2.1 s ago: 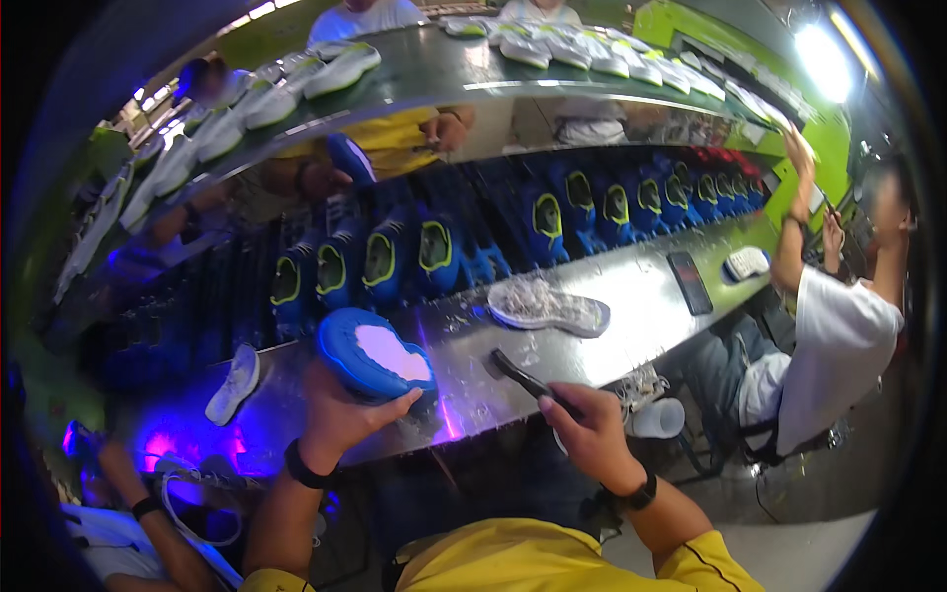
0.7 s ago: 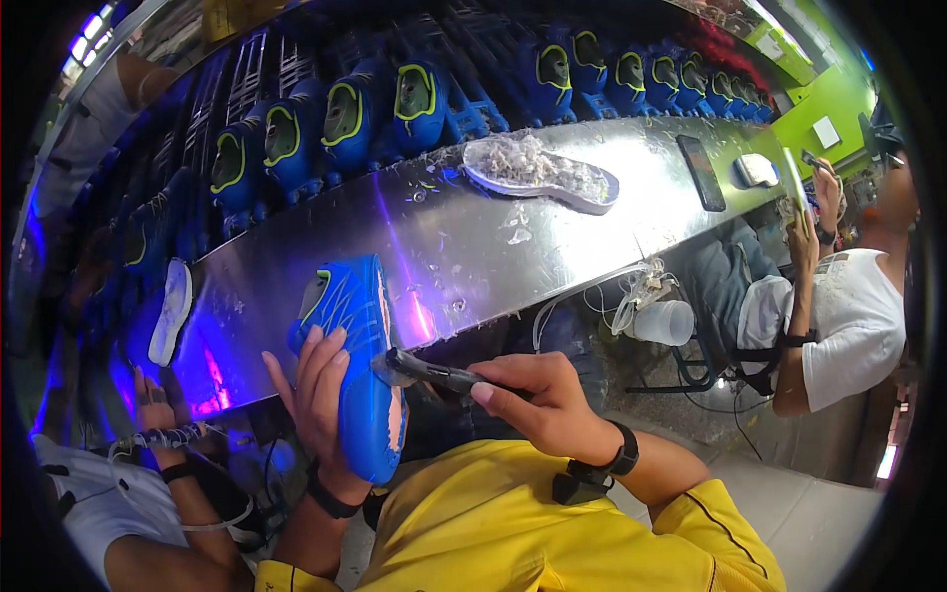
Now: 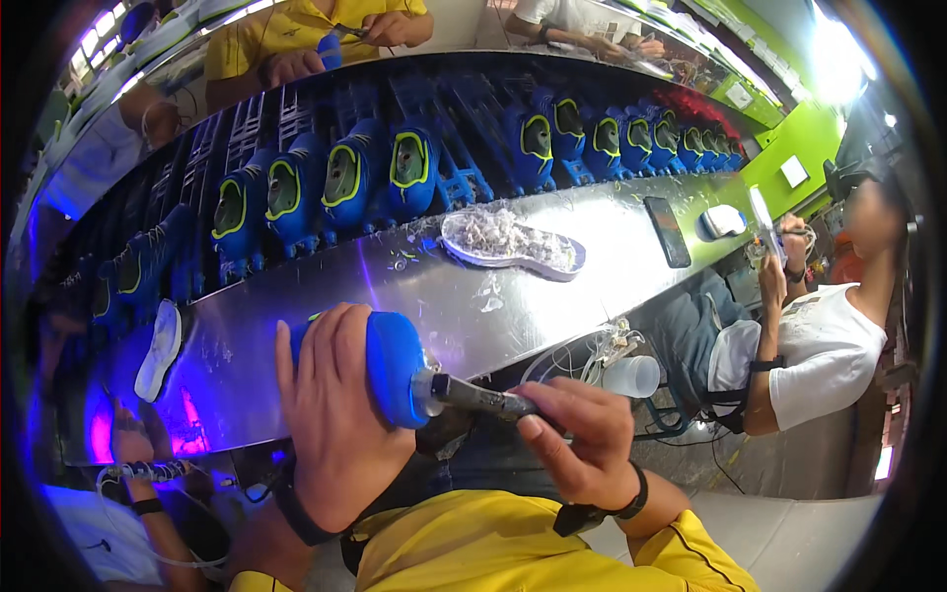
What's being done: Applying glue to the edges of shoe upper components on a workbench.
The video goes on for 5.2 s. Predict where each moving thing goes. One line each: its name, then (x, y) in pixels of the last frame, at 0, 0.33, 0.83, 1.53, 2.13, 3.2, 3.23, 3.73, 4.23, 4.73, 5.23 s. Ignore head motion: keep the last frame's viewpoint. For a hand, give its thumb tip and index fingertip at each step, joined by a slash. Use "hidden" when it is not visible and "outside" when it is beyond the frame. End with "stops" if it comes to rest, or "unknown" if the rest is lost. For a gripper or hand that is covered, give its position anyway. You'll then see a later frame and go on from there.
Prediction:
black glue brush: (476, 397) (423, 337) (380, 331) (407, 347) (430, 387) (534, 367) (536, 365) (558, 318) (575, 310) (573, 295) (575, 319)
blue shoe upper with lime collar: (373, 363) (338, 322) (283, 274) (315, 390) (348, 434) (371, 407) (371, 404) (407, 403) (402, 390) (407, 395) (439, 403)
left hand: (393, 386)/(363, 310) (355, 357)/(336, 274) (324, 347)/(305, 271) (317, 407)/(271, 305) (342, 464)/(307, 349) (288, 341)/(324, 342) (290, 342)/(327, 344) (352, 423)/(363, 365) (311, 368)/(369, 363) (363, 407)/(435, 412) (408, 418)/(472, 419)
right hand: (522, 425)/(515, 396) (486, 352)/(474, 317) (408, 347)/(400, 327) (440, 373)/(433, 353) (480, 411)/(473, 382) (606, 374)/(599, 342) (609, 367)/(603, 335) (632, 319)/(630, 289) (649, 313)/(641, 272) (632, 302)/(614, 267) (610, 328)/(600, 312)

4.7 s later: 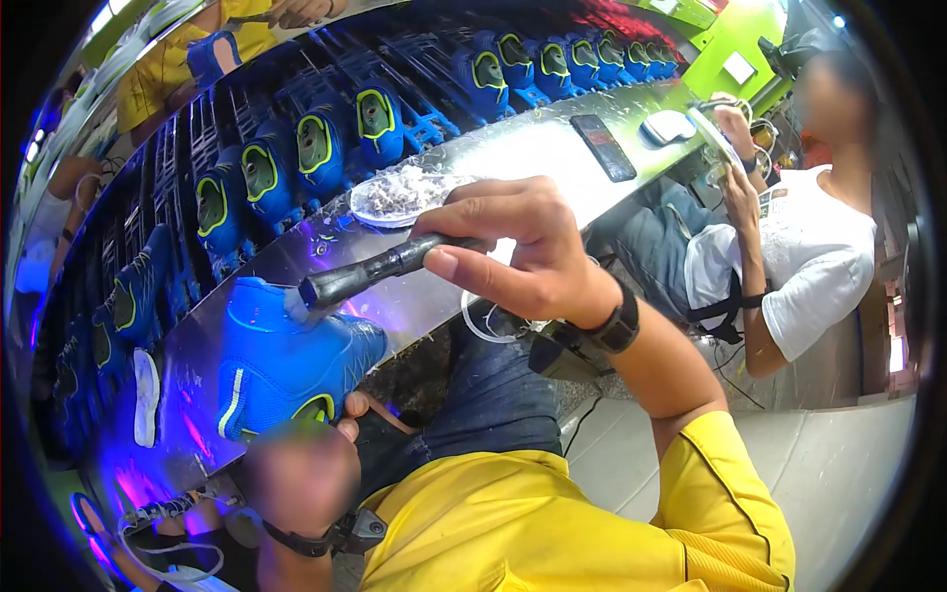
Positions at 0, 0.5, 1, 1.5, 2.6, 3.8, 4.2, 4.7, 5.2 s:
black glue brush: (377, 268) (425, 278) (481, 262) (580, 249) (445, 313) (312, 378) (313, 399) (339, 452) (338, 373)
blue shoe upper with lime collar: (296, 363) (325, 365) (411, 265) (460, 91) (444, 76) stops
blue shoe upper with lime collar: (317, 149) (317, 149) (317, 149) hidden (246, 253) (272, 428) (266, 429) (256, 414) (269, 353)
left hand: (273, 377)/(328, 372) (310, 380)/(364, 374) (333, 280)/(378, 247) (455, 86)/(424, 70) (206, 244)/(219, 221) (311, 445)/(254, 436) (300, 442)/(249, 436) (296, 424)/(231, 393) (277, 378)/(224, 314)
right hand: (436, 265)/(425, 232) (460, 282)/(456, 266) (515, 277)/(509, 259) (600, 275)/(583, 272) (472, 346)/(461, 340) (336, 386)/(343, 388) (338, 407)/(343, 406) (372, 457)/(359, 439) (384, 389)/(373, 356)

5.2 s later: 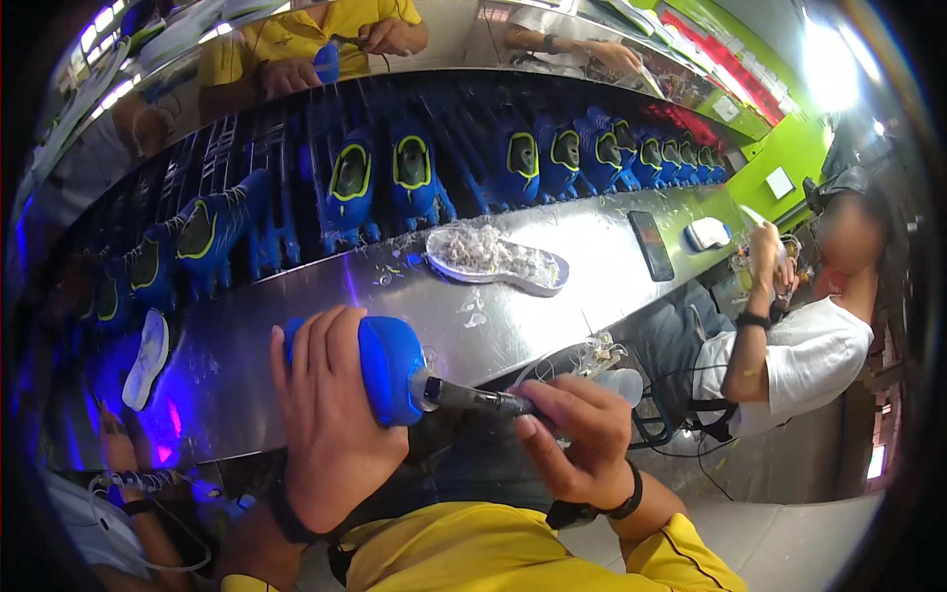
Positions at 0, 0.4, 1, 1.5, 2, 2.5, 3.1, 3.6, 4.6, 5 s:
black glue brush: (476, 400) (405, 326) (393, 351) (405, 357) (436, 374) (462, 440) (482, 356) (476, 326) (616, 296) (621, 321)
blue shoe upper with lime collar: (377, 364) (322, 308) (282, 277) (342, 415) (368, 435) (338, 408) (360, 396) (345, 406) (608, 160) (519, 146)
left hand: (384, 391)/(362, 312) (340, 364)/(325, 279) (301, 347)/(273, 248) (329, 414)/(288, 321) (346, 454)/(304, 334) (288, 388)/(269, 294) (295, 383)/(295, 335) (289, 406)/(365, 420) (521, 154)/(490, 126) (508, 132)/(487, 126)
right hand: (519, 421)/(520, 390) (439, 344)/(430, 320) (410, 368)/(408, 352) (441, 382)/(438, 364) (475, 395)/(468, 377) (512, 445)/(495, 425) (559, 359)/(551, 323) (545, 335)/(524, 293) (636, 319)/(615, 325) (639, 333)/(619, 336)

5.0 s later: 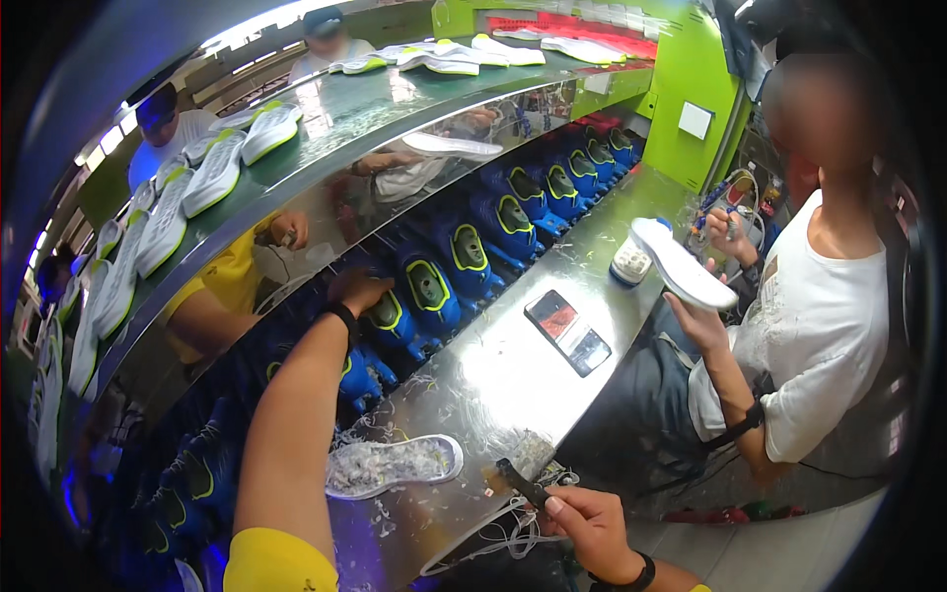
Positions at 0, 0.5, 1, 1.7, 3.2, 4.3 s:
black glue brush: (528, 490) (489, 523) (434, 579) (336, 574) outside outside
blue shoe upper with lime collar: hidden (299, 386) (261, 434) outside outside (248, 547)
left hand: (392, 282)/(376, 279) (303, 351)/(296, 347) (196, 466)/(212, 449) outside outside outside/(218, 561)
right hand: (550, 499)/(533, 502) (519, 538)/(501, 541) outside (353, 591)/(368, 587) outside outside/(279, 589)

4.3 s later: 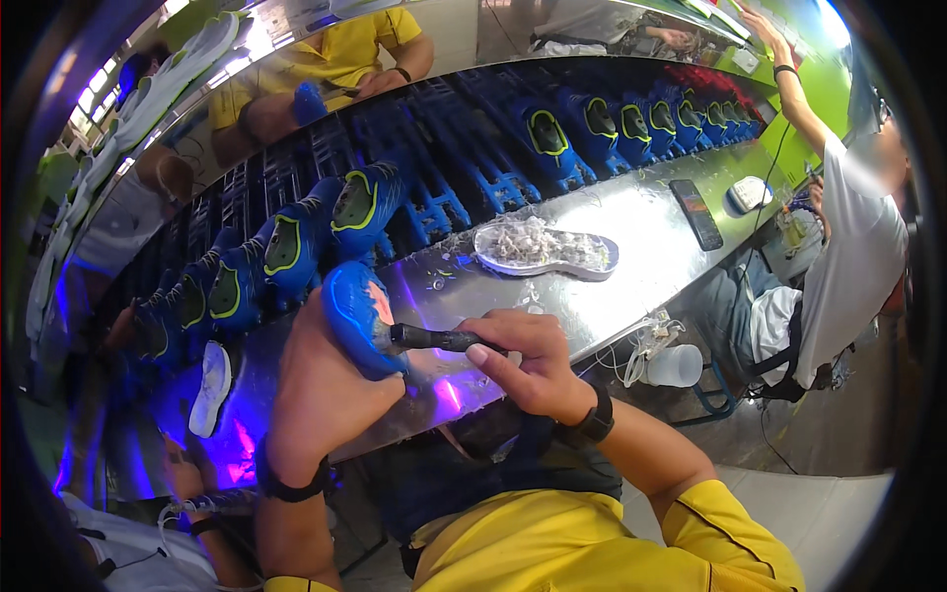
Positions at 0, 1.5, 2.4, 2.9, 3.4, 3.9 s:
black glue brush: (444, 340) (496, 387) (564, 381) (570, 340) (568, 348) (614, 340)
blue shoe upper with lime collar: (363, 318) (441, 441) (434, 411) (429, 409) (454, 423) (474, 413)
left hand: (390, 369)/(367, 296) (427, 465)/(381, 360) (355, 362)/(373, 349) (363, 407)/(430, 411) (407, 424)/(476, 444) (389, 413)/(462, 423)
right hand: (471, 351)/(461, 332) (542, 403)/(534, 380) (633, 380)/(619, 354) (639, 330)/(618, 292) (614, 349)/(590, 315) (667, 338)/(648, 305)

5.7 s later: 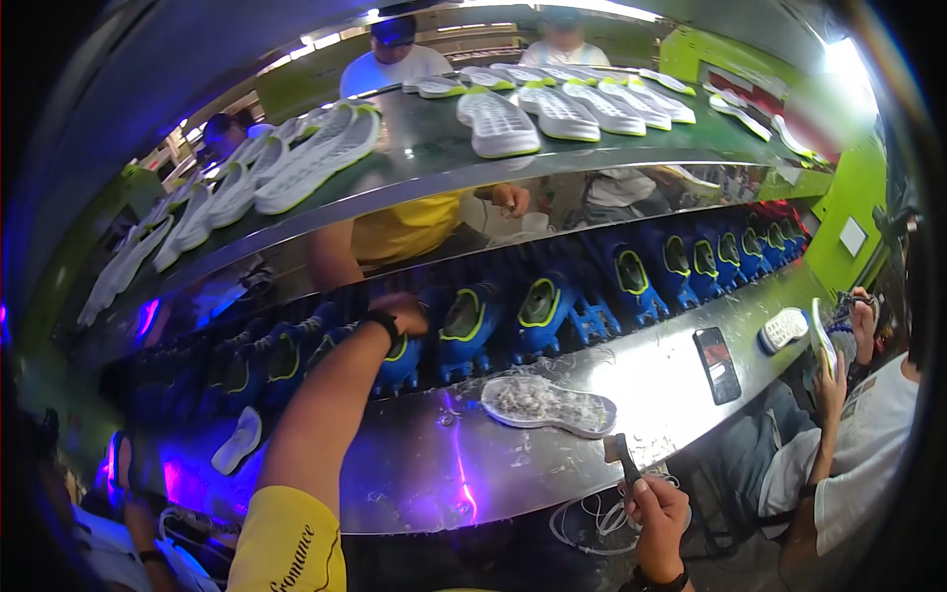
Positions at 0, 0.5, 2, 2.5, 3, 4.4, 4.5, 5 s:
black glue brush: (627, 465) (576, 486) (444, 550) (469, 553) (436, 475) (448, 508) (450, 532) (446, 534)
blue shoe upper with lime collar: (397, 349) (333, 405) (378, 523) (391, 510) (361, 462) (384, 548) (381, 546) (373, 539)
left hand: (441, 315)/(432, 301) (352, 358)/(365, 346) (410, 539)/(379, 513) (425, 515)/(397, 471) (397, 484)/(383, 430) (388, 584)/(382, 486) (383, 582)/(378, 483) (375, 564)/(371, 475)
right hand: (640, 481)/(624, 489) (590, 505)/(583, 507) (460, 564)/(461, 555) (487, 575)/(488, 556) (462, 495)/(461, 474) (472, 529)/(475, 514) (477, 552)/(475, 536) (479, 556)/(477, 537)

